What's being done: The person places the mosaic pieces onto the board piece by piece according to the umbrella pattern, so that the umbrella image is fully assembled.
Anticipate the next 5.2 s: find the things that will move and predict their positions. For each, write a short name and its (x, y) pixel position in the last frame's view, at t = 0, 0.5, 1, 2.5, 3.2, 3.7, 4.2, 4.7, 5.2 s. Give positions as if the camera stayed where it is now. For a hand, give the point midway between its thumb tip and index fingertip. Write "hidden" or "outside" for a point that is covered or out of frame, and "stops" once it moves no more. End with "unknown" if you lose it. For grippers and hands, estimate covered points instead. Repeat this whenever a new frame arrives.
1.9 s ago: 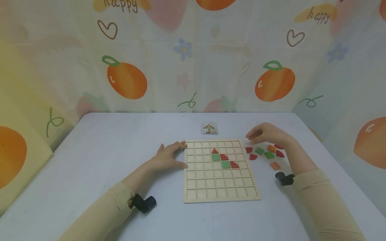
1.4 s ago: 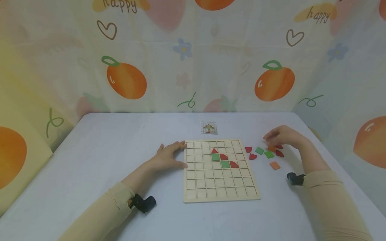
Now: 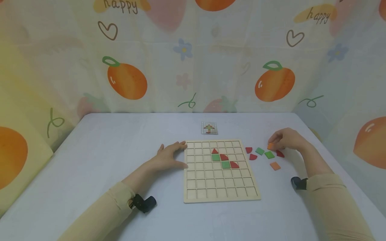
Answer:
orange square tile: (271, 146) (265, 141) (246, 139) (217, 162) stops
right hand: (265, 146) (260, 139) (243, 136) (212, 159) (213, 161) (213, 160) (217, 150) (230, 141) (245, 140)

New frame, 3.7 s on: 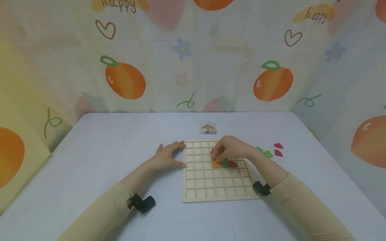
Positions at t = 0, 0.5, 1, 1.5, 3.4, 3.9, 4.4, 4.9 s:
green square tile: (259, 149) (259, 149) (259, 149) (259, 149) (257, 150) (256, 145) (241, 141) (224, 148)
right hand: (212, 160) (216, 149) (229, 141) (244, 139) (254, 150) (255, 144) (238, 140) (221, 146)

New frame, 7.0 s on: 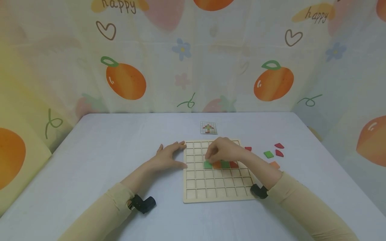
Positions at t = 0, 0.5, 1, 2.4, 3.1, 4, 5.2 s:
red quarter-circle tile: (279, 146) (279, 146) (279, 146) (279, 146) (278, 145) (261, 136) (215, 144)
right hand: (204, 160) (216, 144) (238, 131) (274, 143) (275, 146) (257, 135) (211, 141)

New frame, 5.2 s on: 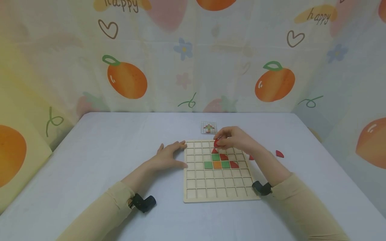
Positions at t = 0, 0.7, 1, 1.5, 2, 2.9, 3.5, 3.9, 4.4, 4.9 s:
red quarter-circle tile: (216, 144) (208, 154) (208, 156) stops
right hand: (212, 141) (204, 152) (204, 154) (204, 155) (205, 151) (234, 136) (261, 140) (273, 147) (273, 154) (273, 154)

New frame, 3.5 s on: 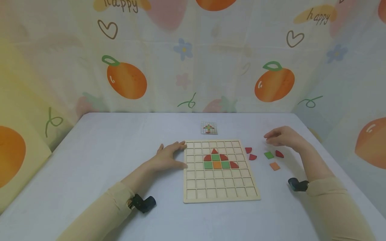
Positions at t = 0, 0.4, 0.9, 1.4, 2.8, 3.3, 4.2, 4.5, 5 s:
red quarter-circle tile: (279, 154) (279, 154) (279, 154) (279, 153) (225, 149) (210, 155) (200, 165) stops
right hand: (261, 140) (273, 147) (273, 154) (273, 154) (221, 147) (205, 156) (196, 164) stops

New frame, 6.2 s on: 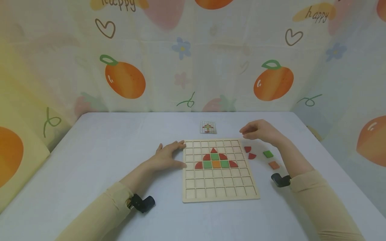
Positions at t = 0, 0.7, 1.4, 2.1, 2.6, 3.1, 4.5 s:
bright green square tile: (268, 154) (268, 154) (268, 154) (266, 152) (252, 148) (233, 155) (218, 173)
right hand: (238, 134) (261, 147) (264, 155) (262, 150) (248, 146) (230, 153) (214, 168)

